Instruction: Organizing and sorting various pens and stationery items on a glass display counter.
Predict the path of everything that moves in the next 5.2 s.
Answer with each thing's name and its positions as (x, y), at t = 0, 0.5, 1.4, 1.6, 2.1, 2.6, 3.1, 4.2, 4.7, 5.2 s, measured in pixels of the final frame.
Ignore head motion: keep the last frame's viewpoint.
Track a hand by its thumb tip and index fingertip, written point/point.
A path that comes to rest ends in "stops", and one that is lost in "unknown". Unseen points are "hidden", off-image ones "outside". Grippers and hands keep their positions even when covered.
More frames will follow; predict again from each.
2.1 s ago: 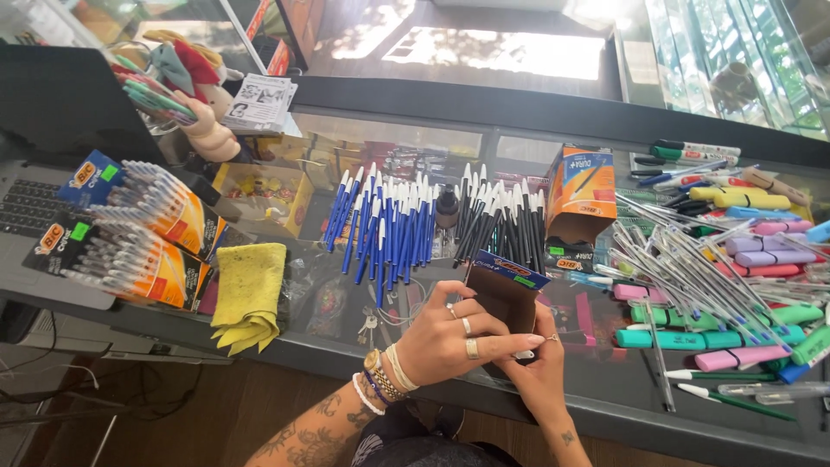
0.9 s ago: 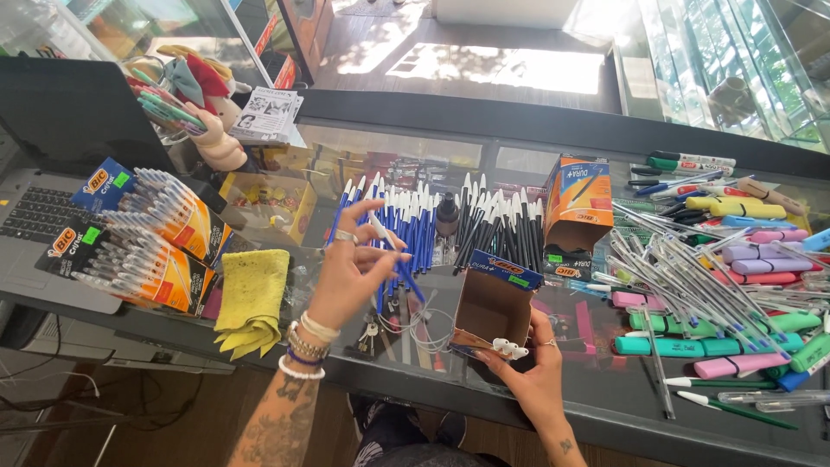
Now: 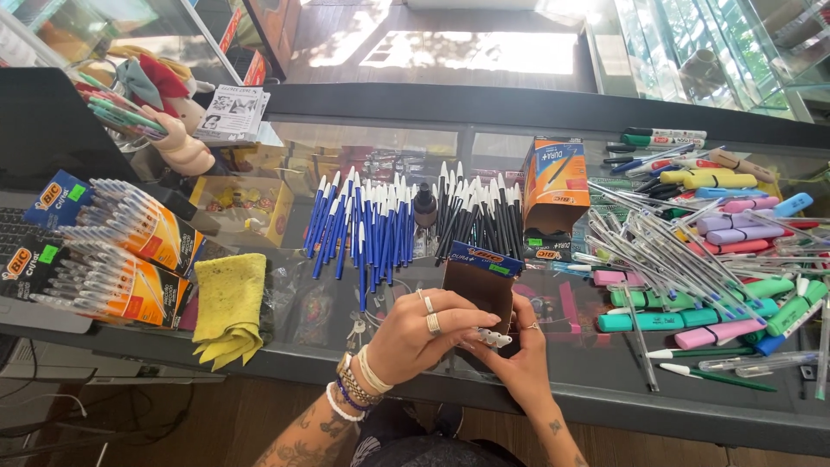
blue pen with white cap: hidden hidden hidden hidden hidden hidden (347, 224) (471, 331) (463, 336) (469, 324)
left hand: (473, 327)/(493, 316) (475, 323)/(489, 316) (474, 326)/(481, 323) (474, 326)/(477, 322) (412, 268)/(422, 255) (357, 241)/(351, 250) (361, 246)/(351, 237) (471, 327)/(480, 302) (484, 339)/(469, 326) (479, 333)/(482, 305)

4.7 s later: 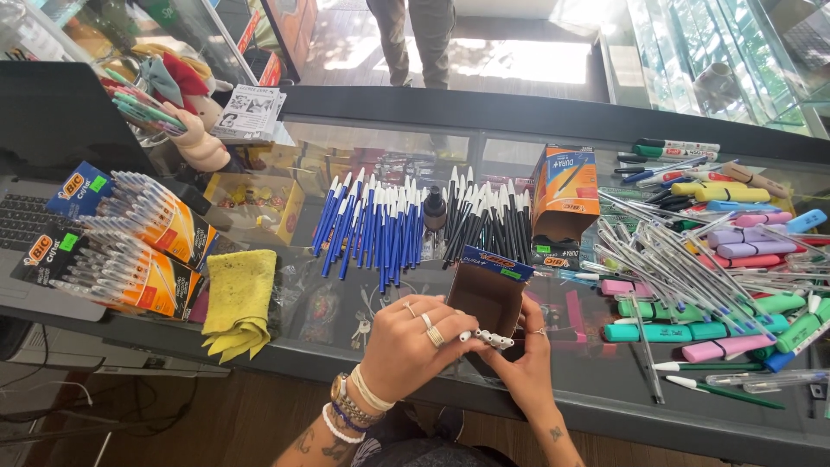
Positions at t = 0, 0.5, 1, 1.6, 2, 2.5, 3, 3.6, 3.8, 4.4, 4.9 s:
blue pen with white cap: hidden hidden hidden hidden hidden hidden hidden hidden (371, 214) (470, 314) (446, 337)
left hand: (486, 340)/(472, 327) (482, 334)/(485, 306) (465, 316)/(485, 314) (481, 324)/(489, 309) (477, 321)/(496, 307) (472, 315)/(492, 306) (404, 225)/(384, 226) (396, 217)/(382, 201) (407, 235)/(342, 166) (468, 316)/(485, 294) (459, 337)/(458, 318)

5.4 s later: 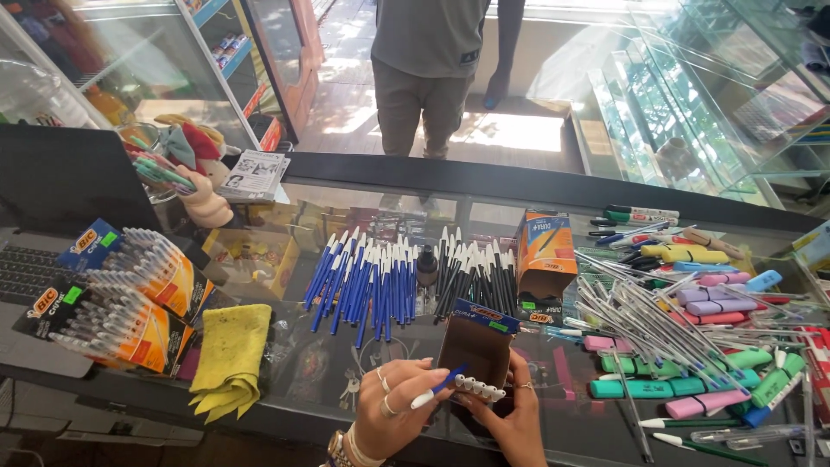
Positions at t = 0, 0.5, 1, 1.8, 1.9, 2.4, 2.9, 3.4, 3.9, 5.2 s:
open blue and orange BIC pen box: (476, 349) (479, 351) (478, 352) (477, 347) (477, 347) (475, 349) (480, 347) (481, 346) (483, 351) (497, 357)
blue pen with white cap: (438, 387) (445, 382) (448, 383) (458, 376) (458, 376) (450, 375) (451, 378) (457, 372) (461, 379) hidden
left hand: (451, 387)/(443, 371) (455, 370)/(453, 374) (460, 379)/(452, 376) (461, 378)/(463, 362) (462, 379)/(464, 362) (456, 386)/(457, 371) (450, 382)/(445, 370) (455, 371)/(447, 373) (462, 382)/(452, 383) (477, 390)/(495, 383)
right hand: (465, 394)/(495, 347) (466, 394)/(496, 347) (466, 396)/(495, 348) (463, 393)/(493, 345) (463, 394)/(494, 345) (464, 395)/(492, 346) (464, 394)/(493, 347) (467, 395)/(492, 348) (476, 406)/(527, 347) (499, 413)/(511, 395)

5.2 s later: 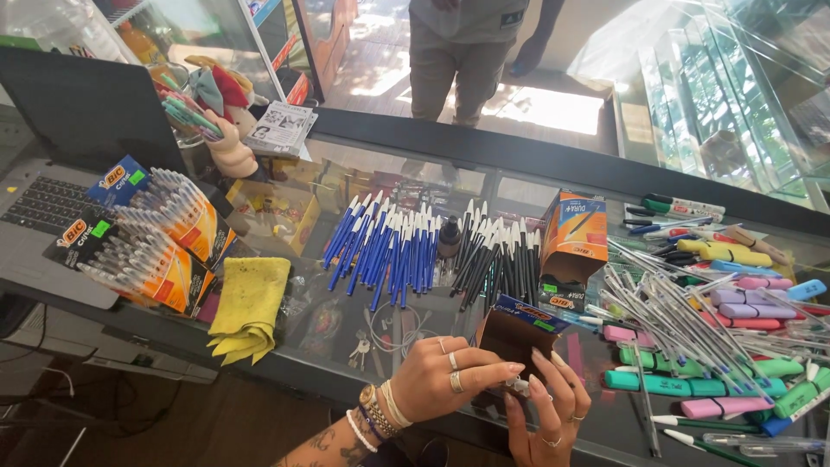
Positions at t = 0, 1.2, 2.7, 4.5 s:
open blue and orange BIC pen box: (519, 340) (511, 336) (514, 332) (389, 386)
blue pen with white cap: hidden (416, 277) (496, 357) hidden
left hand: (496, 370)/(517, 365) (425, 266)/(420, 262) (491, 352)/(503, 345) (404, 410)/(398, 341)
right hand: (513, 394)/(529, 379) (484, 377)/(540, 329) (485, 375)/(530, 328) (393, 409)/(407, 336)

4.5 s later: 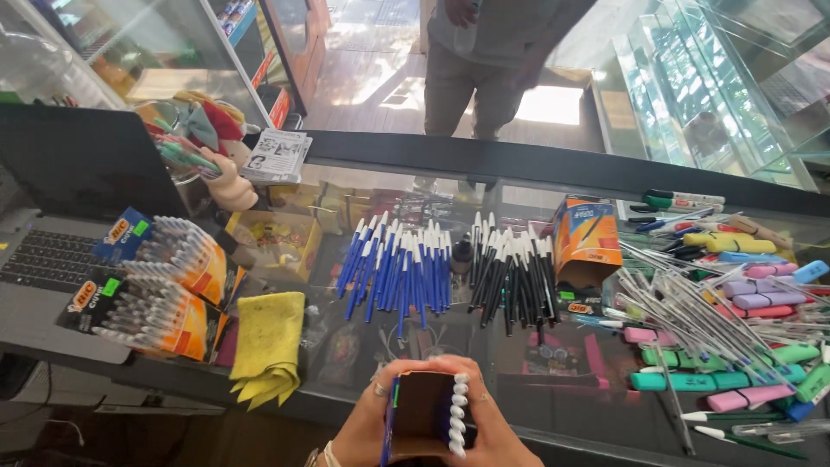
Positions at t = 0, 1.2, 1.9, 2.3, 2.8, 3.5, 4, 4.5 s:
open blue and orange BIC pen box: (423, 415) (353, 359) (349, 360) (348, 360) (347, 361) (344, 364) stops
blue pen with white cap: hidden (444, 320) (375, 376) (366, 378) hidden hidden hidden hidden
left hand: (439, 438)/(424, 366) (368, 391)/(330, 327) (362, 393)/(337, 330) (362, 394)/(338, 331) (359, 396)/(341, 332) (359, 399)/(332, 338) stops
right hand: (431, 440)/(434, 361) (411, 326)/(409, 322) (351, 401)/(358, 387) (362, 400)/(353, 383) (346, 395)/(360, 374) (421, 313)/(433, 299) (393, 264)/(402, 272) (391, 261)/(401, 265)

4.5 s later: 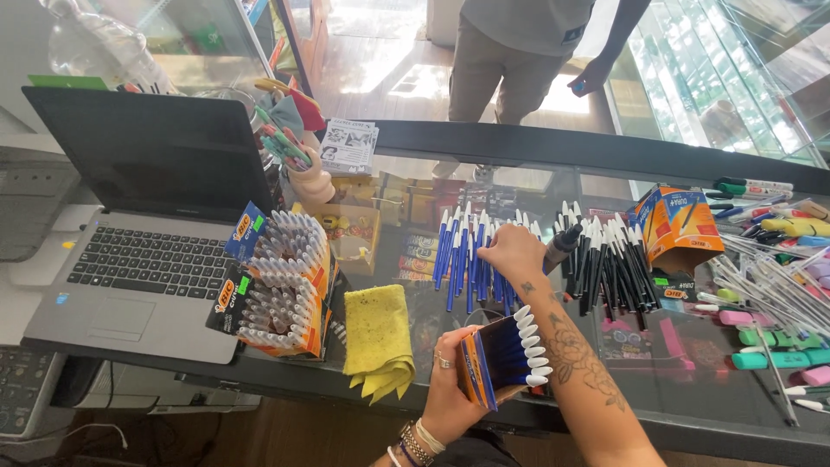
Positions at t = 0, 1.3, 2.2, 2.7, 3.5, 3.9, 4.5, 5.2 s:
blue pen with white cap: hidden hidden (538, 292) (528, 295) (524, 305) (524, 313) (520, 326) hidden
right hand: (483, 252)/(501, 256) (488, 259)/(506, 264) (528, 290)/(513, 287) (527, 283)/(500, 287) (510, 295)/(505, 295) (506, 301)/(498, 304) (517, 316)/(507, 312) (502, 258)/(497, 251)

